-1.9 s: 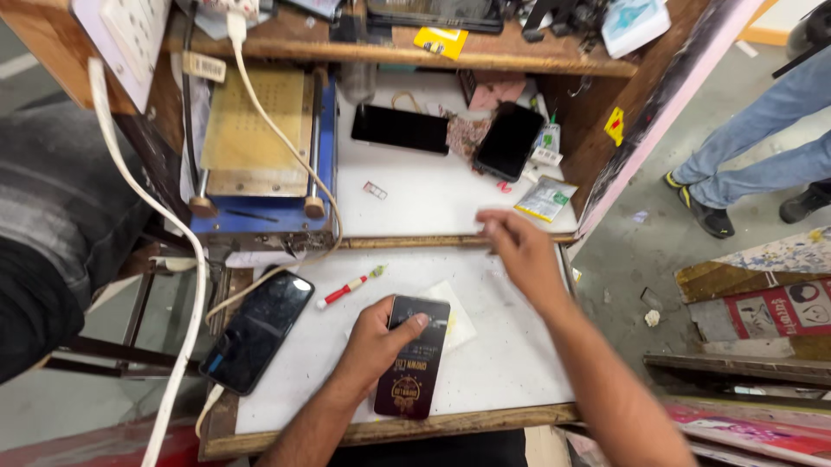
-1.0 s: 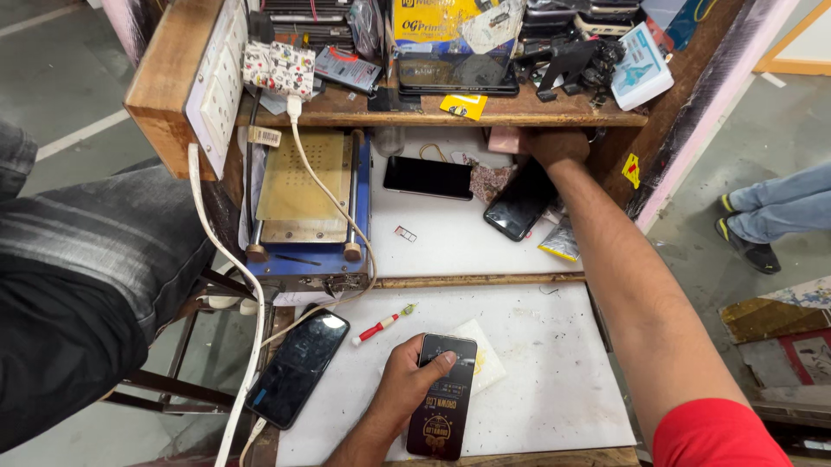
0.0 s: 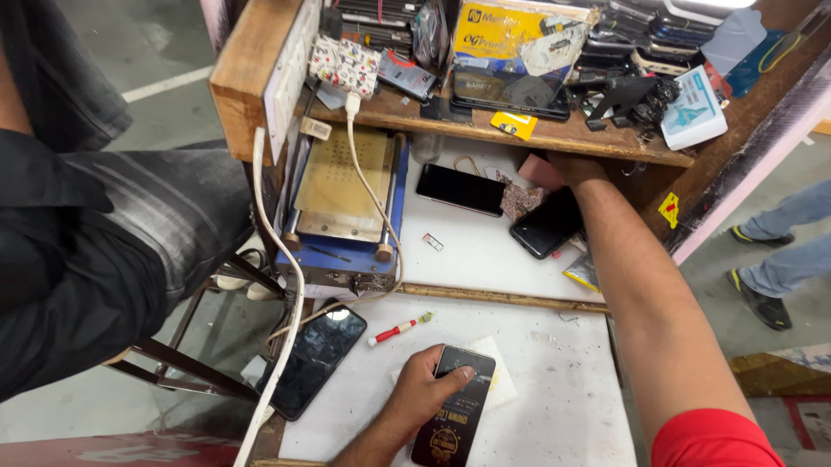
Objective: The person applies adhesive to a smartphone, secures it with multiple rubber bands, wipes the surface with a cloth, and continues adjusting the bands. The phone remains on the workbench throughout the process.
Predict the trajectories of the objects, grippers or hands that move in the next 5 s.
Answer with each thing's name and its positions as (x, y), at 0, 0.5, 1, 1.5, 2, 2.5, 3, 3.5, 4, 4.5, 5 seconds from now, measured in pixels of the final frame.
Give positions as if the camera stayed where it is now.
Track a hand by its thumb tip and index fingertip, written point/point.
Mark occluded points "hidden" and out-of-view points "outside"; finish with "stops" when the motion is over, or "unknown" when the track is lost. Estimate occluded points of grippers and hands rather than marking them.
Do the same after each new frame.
smartphone with printed screen protector and white marbled back: (454, 407) (452, 405) (449, 417) (453, 415) (452, 428) (459, 441) outside (411, 353) (520, 454) (529, 432) outside
bunch of colorful rubber bands: hidden hidden (529, 285) (522, 360) stops
orange rubber band: hidden hidden hidden hidden (557, 364) (551, 361) (532, 441) (426, 374) (530, 449) (536, 423) outside
left hand: (468, 371)/(469, 370) (468, 368)/(468, 366) (455, 377)/(458, 371) (453, 375)/(459, 368) (454, 387)/(458, 382) (467, 402)/(472, 394) (492, 461)/(499, 446) (375, 315)/(382, 297) (523, 458)/(520, 439) (520, 443)/(517, 414) outside/(536, 450)
right hand: (528, 112)/(541, 90) (556, 115)/(558, 102) (533, 277)/(523, 268) (564, 370)/(556, 348) (552, 369)/(552, 361) (561, 362)/(555, 367) (543, 439)/(543, 453) outside (568, 439)/(506, 411) (560, 444)/(530, 414) (601, 443)/(554, 452)

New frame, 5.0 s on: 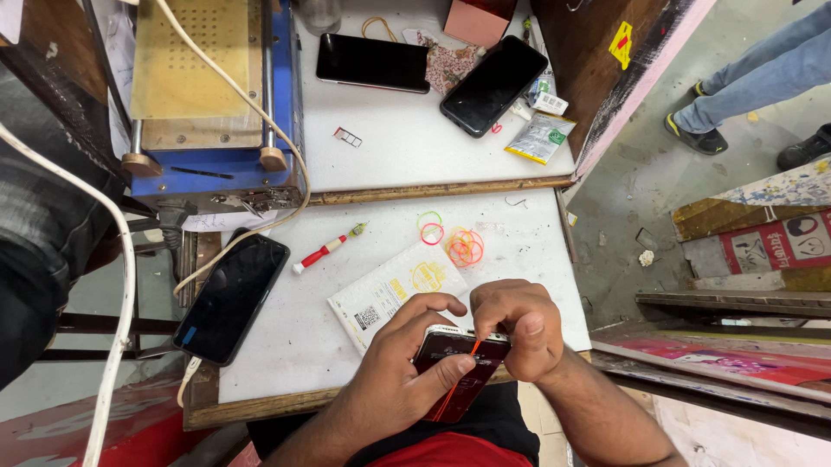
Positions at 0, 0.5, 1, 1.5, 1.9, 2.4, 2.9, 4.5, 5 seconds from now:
smartphone with printed screen protector and white marbled back: (454, 372) (441, 370) (451, 276) (436, 283) (409, 285) (411, 286) (358, 323) (367, 328) (362, 341)
orange rubber band: (465, 366) (455, 367) (449, 289) (433, 298) (407, 300) (407, 305) (341, 335) (353, 339) (345, 352)
left hand: (471, 362)/(467, 339) (460, 357)/(447, 341) (376, 326)/(365, 288) (389, 335)/(370, 308) (367, 321)/(337, 294) (365, 320)/(335, 297) (326, 286)/(339, 269) (344, 289)/(356, 278) (342, 306)/(350, 288)
right hand: (528, 322)/(487, 337) (490, 316)/(473, 321) (509, 260)/(493, 253) (495, 272)/(480, 260) (484, 291)/(458, 260) (479, 304)/(454, 263) (534, 188)/(520, 146) outside outside

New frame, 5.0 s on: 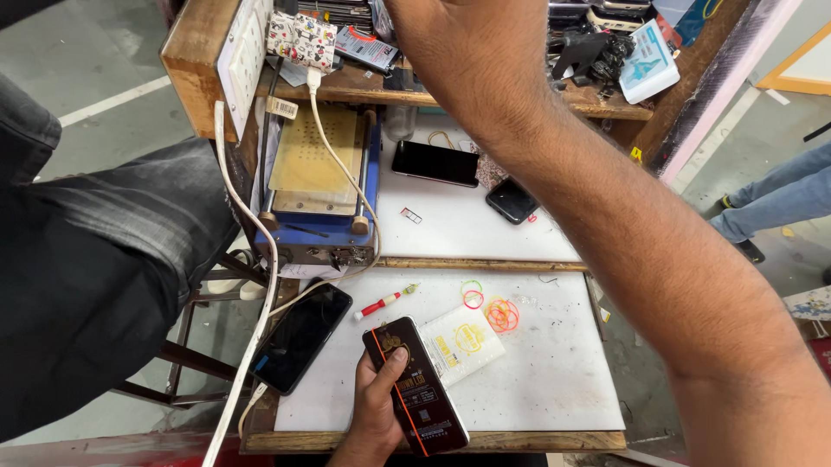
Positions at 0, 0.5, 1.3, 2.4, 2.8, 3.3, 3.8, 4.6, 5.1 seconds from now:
smartphone with printed screen protector and white marbled back: (415, 385) (408, 384) (400, 406) (408, 403) (466, 399) (426, 379) (404, 342) (500, 393) (496, 422)
orange rubber band: (400, 393) (395, 394) (385, 412) (388, 392) (450, 389) (410, 376) (393, 357) (453, 388) (485, 405)
pink rubber band: (473, 298) (473, 298) (476, 296) (521, 348) (547, 373) (442, 386) (429, 364) (507, 388) (510, 419)
left hand: (403, 351)/(409, 338) (399, 355)/(397, 337) (391, 380)/(390, 364) (413, 384)/(420, 357) (474, 391)/(473, 365) (433, 368)/(422, 347) (385, 340)/(382, 313) (492, 405)/(494, 381) (511, 422)/(499, 404)
right hand: outside/(414, 19) (436, 74)/(450, 83) (487, 307)/(486, 301) (622, 340)/(629, 362) (551, 386)/(520, 332) (472, 458)/(441, 398) (575, 385)/(539, 373) (526, 374)/(502, 375) (538, 362)/(520, 381)

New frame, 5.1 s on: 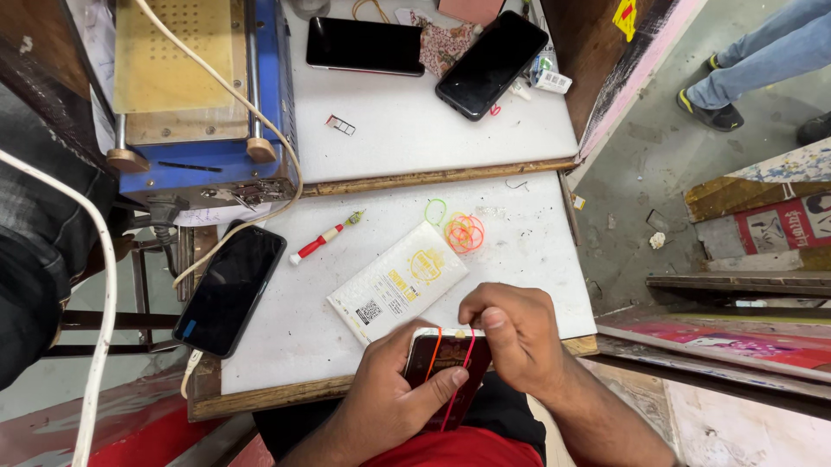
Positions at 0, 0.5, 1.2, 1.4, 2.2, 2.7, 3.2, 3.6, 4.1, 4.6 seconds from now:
smartphone with printed screen protector and white marbled back: (445, 376) (456, 383) (433, 280) (429, 282) (421, 288) (394, 308) (405, 345) (366, 338) (365, 300) (352, 305)
orange rubber band: (434, 355) (444, 357) (429, 261) (424, 263) (418, 271) (394, 295) (402, 351) (384, 331) (385, 287) (371, 297)
pink rubber band: (461, 374) (474, 383) (435, 297) (427, 299) (428, 304) (391, 327) (396, 317) (336, 351) (348, 305) (333, 306)
left hand: (463, 372)/(450, 351) (472, 374)/(461, 356) (391, 343)/(371, 316) (385, 338)/(365, 315) (378, 320)/(380, 277) (353, 340)/(311, 280) (379, 356)/(348, 332) (370, 345)/(342, 327) (378, 306)/(360, 290) (358, 303)/(331, 263)
right hand: (490, 308)/(473, 323) (525, 309)/(493, 333) (493, 259)/(472, 244) (486, 263)/(463, 247) (448, 327)/(447, 298) (458, 307)/(448, 276) (464, 320)/(468, 313) (414, 336)/(407, 304) (443, 235)/(440, 224) (443, 225)/(446, 220)

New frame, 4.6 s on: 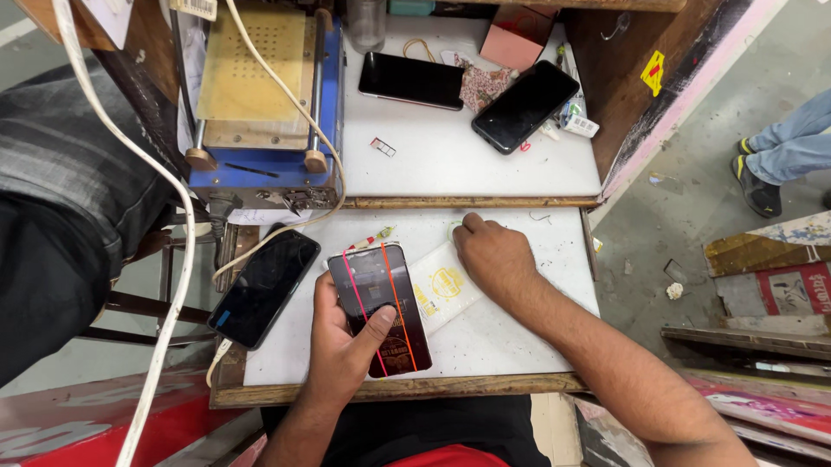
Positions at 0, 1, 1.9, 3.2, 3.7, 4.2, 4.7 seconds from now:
smartphone with printed screen protector and white marbled back: (379, 310) (431, 351) (421, 327) (426, 303) (431, 301) (430, 307) (427, 313)
orange rubber band: (397, 305) (441, 355) (437, 334) (429, 318) (431, 317) (430, 324) (422, 330)
pink rubber band: (362, 309) (415, 332) (426, 313) (423, 290) (427, 288) (426, 296) (424, 301)
green rubber band: (456, 232) (481, 300) hidden hidden hidden hidden hidden
pink patterned cloth: (483, 86) (483, 86) (483, 86) (494, 82) (450, 29) (445, 95) (441, 159)
clear spray bottle: (366, 25) (366, 25) (366, 25) (366, 25) (366, 25) (405, 64) (451, 110)
left hand: (386, 308)/(364, 269) (432, 331)/(441, 300) (428, 334)/(426, 299) (473, 95)/(484, 74) outside unknown
right hand: (467, 248)/(470, 243) (481, 294)/(477, 303) (480, 280)/(473, 270) (475, 283)/(461, 273) (474, 288)/(460, 275) (473, 313)/(470, 260) (454, 313)/(462, 280)

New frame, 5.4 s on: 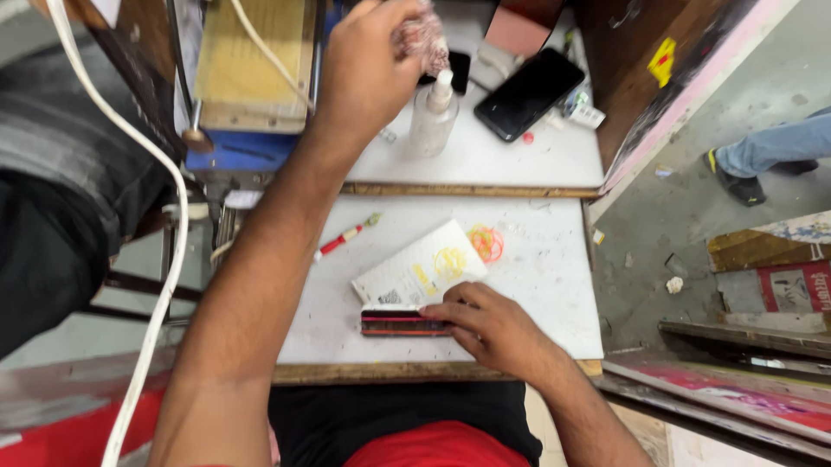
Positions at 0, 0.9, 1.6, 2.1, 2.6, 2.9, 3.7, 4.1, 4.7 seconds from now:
smartphone with printed screen protector and white marbled back: (408, 320) (407, 323) (417, 319) (426, 309) (455, 282) (457, 261) (463, 262) (484, 275) (482, 272)
orange rubber band: (406, 332) (404, 335) (407, 333) (421, 326) (458, 297) (465, 287) (481, 264) (496, 276) (493, 272)
pink rubber band: (403, 319) (403, 320) (413, 313) (422, 301) (450, 276) (452, 272) (456, 261) (475, 274) (473, 272)
pink patterned cloth: (423, 39) (451, 56) (455, 60) (446, 55) (437, 57) (440, 61) (425, 35) (328, 275) (433, 322)
left hand: (420, 44)/(417, 17) (443, 61)/(448, 60) (452, 70)/(461, 63) (444, 58)/(451, 52) (436, 64)/(442, 59) (440, 66)/(446, 62) (429, 41)/(428, 32) (349, 267)/(349, 261) (440, 328)/(426, 322)
right hand: (457, 336)/(428, 312) (450, 336)/(422, 306) (445, 327)/(442, 273) (451, 303)/(470, 250) (479, 278)/(513, 226) (458, 263)/(475, 232) (469, 260)/(462, 252) (494, 248)/(481, 241) (486, 246)/(476, 240)

